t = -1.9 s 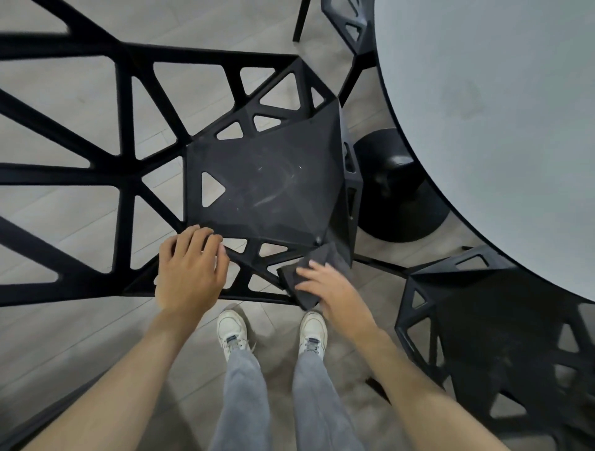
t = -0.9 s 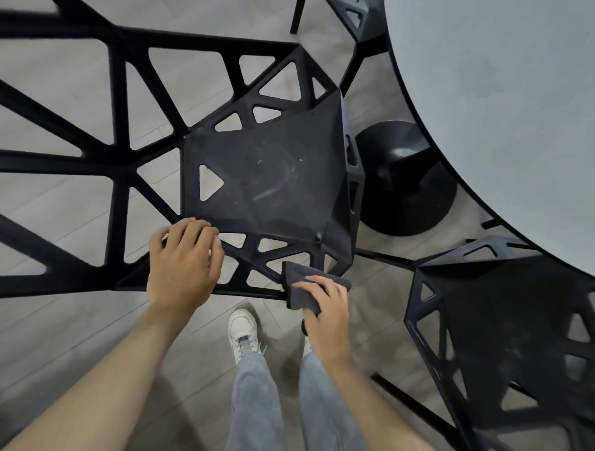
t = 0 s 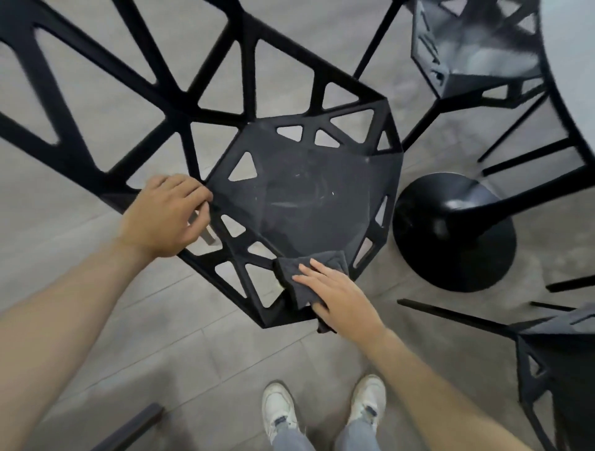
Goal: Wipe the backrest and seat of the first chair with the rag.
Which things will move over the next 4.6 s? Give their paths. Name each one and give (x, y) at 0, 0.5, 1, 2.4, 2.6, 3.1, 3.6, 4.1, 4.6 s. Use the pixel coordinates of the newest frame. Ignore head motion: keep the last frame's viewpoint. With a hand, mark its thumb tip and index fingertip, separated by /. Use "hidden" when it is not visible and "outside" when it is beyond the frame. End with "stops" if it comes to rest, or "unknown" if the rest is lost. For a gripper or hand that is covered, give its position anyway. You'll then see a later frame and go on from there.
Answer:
black geometric lattice chair: (260, 181) (249, 167) (246, 143) (246, 143) (245, 145) (247, 163) (247, 171) (243, 182) (242, 196)
dark grey rag: (310, 276) (290, 260) (259, 230) (295, 215) (289, 227) (261, 273) (366, 196) (358, 195) (335, 184)
left hand: (203, 202)/(201, 198) (171, 149)/(175, 154) (158, 117)/(126, 82) (144, 137)/(116, 108) (149, 143)/(131, 123) (132, 164)/(120, 125) (132, 172)/(118, 134) (130, 191)/(115, 152) (130, 210)/(120, 173)
right hand: (315, 301)/(297, 276) (280, 288)/(276, 248) (236, 251)/(237, 223) (280, 231)/(282, 215) (270, 241)/(273, 224) (242, 290)/(239, 274) (348, 206)/(363, 186) (354, 200)/(353, 193) (318, 201)/(328, 170)

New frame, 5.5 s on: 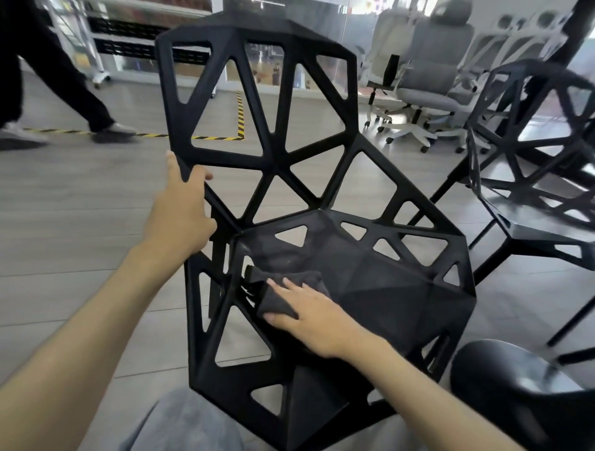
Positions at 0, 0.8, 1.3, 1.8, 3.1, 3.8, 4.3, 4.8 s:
black geometric lattice chair: (303, 253) (300, 251) (296, 251) (280, 249) (297, 235) (297, 236) (297, 234) (303, 257)
dark grey rag: (284, 292) (339, 236) (317, 224) (299, 222) (386, 295) (367, 330) (406, 219) (430, 260)
left hand: (196, 223)/(206, 183) (197, 218)/(197, 169) (212, 207)/(196, 164) (223, 204)/(197, 158) (252, 213)/(241, 215) (270, 220)/(234, 217) (271, 218)/(240, 197) (278, 208)/(256, 191)
right hand: (264, 317)/(268, 278) (325, 243)/(339, 223) (302, 229)/(313, 211) (292, 232)/(295, 210) (370, 304)/(371, 284) (355, 360)/(344, 321) (405, 215)/(413, 221) (433, 266)/(446, 270)

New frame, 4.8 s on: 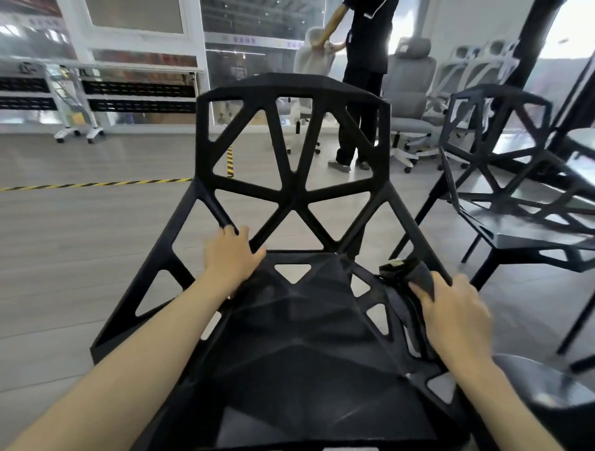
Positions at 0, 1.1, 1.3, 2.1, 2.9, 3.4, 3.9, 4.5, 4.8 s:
dark grey rag: (414, 279) (363, 297) (347, 277) (415, 349) (413, 315) (468, 348) (423, 289) (390, 216) (418, 256)
left hand: (264, 243)/(241, 228) (278, 255)/(254, 225) (278, 257)/(254, 225) (278, 257)/(254, 229) (276, 257)/(256, 228) (276, 255)/(254, 228) (275, 255)/(257, 226) stops
right hand: (417, 285)/(431, 288) (378, 309)/(357, 305) (358, 285)/(335, 273) (444, 378)/(400, 379) (429, 339)/(398, 325) (489, 374)/(448, 351) (443, 306)/(411, 290) (410, 234)/(383, 225) (437, 281)/(406, 270)

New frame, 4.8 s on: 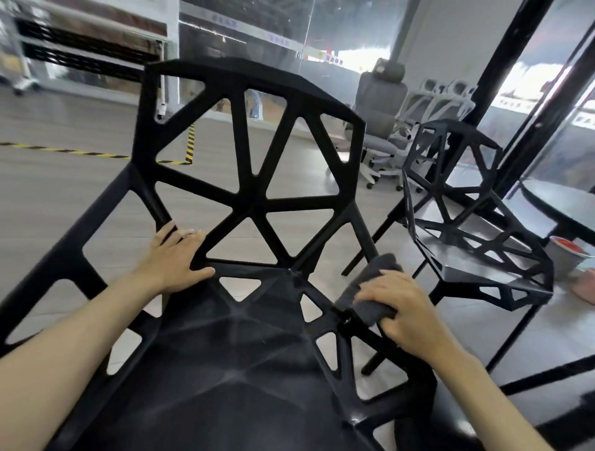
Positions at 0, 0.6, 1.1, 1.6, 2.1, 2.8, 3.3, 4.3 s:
dark grey rag: (372, 288) (313, 245) (334, 221) (355, 212) (346, 317) (400, 353) (336, 327) (282, 180)
left hand: (214, 262)/(203, 227) (213, 265)/(203, 226) (214, 267)/(203, 228) (214, 268)/(201, 229) (216, 268)/(202, 231) (214, 271)/(201, 229) (216, 273)/(203, 232) (159, 199)/(109, 135)
right hand: (388, 318)/(358, 303) (313, 269)/(295, 265) (318, 245)/(308, 239) (363, 232)/(342, 225) (351, 351)/(322, 340) (406, 403)/(381, 402) (333, 337)/(312, 312) (291, 189)/(283, 160)

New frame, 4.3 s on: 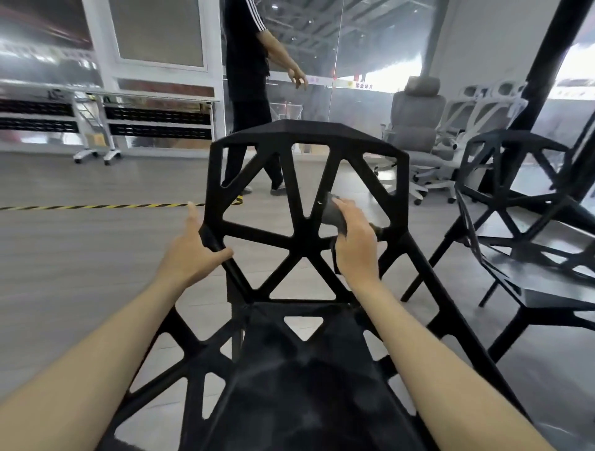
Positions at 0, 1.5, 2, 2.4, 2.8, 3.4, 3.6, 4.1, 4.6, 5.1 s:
black geometric lattice chair: (304, 345) (303, 346) (306, 345) (304, 344) (306, 342) (305, 342) (304, 341) (301, 340) (302, 343) (292, 340)
dark grey rag: (337, 221) (392, 225) (372, 179) (354, 149) (367, 141) (428, 167) (352, 125) (279, 130) (300, 220) (309, 294)
left hand: (232, 250)/(192, 202) (230, 247)/(204, 203) (232, 247)/(207, 207) (229, 247)/(202, 203) (232, 245)/(202, 206) (229, 245)/(201, 204) (228, 246)/(206, 206) (227, 248)/(208, 216) (228, 245)/(193, 206) (227, 245)/(192, 208)
right hand: (346, 229)/(336, 203) (399, 250)/(378, 220) (375, 197)/(353, 177) (362, 156)/(351, 126) (381, 152)/(366, 128) (430, 169)/(429, 148) (348, 129)/(343, 114) (270, 147)/(254, 115) (295, 244)/(278, 222) (308, 312)/(289, 287)

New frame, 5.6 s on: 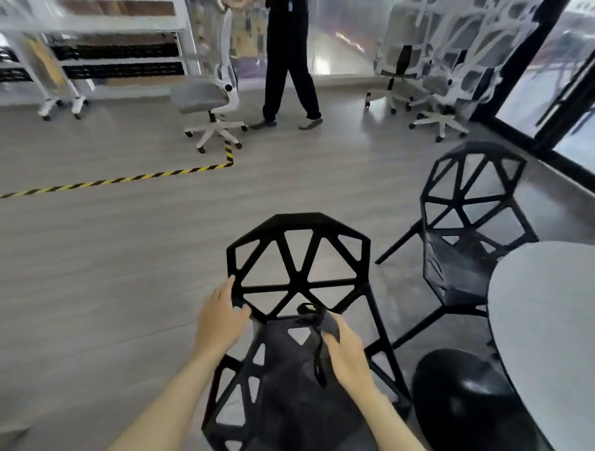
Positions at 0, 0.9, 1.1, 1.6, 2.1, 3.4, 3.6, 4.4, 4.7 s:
black geometric lattice chair: (301, 349) (317, 307) (308, 305) (298, 299) (301, 299) (323, 289) (336, 299) (319, 358) (300, 364)
dark grey rag: (323, 325) (374, 295) (368, 306) (338, 331) (333, 354) (358, 390) (397, 420) outside outside
left hand: (245, 303)/(233, 277) (290, 231)/(295, 209) (297, 229)/(311, 199) (300, 226)/(336, 210) (303, 222)/(338, 204) (297, 222)/(319, 200) (288, 246)/(306, 216) (238, 305)/(244, 258) (218, 317)/(226, 265)
right hand: (325, 330)/(317, 311) (374, 299)/(372, 286) (365, 310)/(372, 294) (336, 329)/(349, 328) (328, 358)/(342, 348) (372, 396)/(385, 384) (413, 428)/(424, 409) outside outside

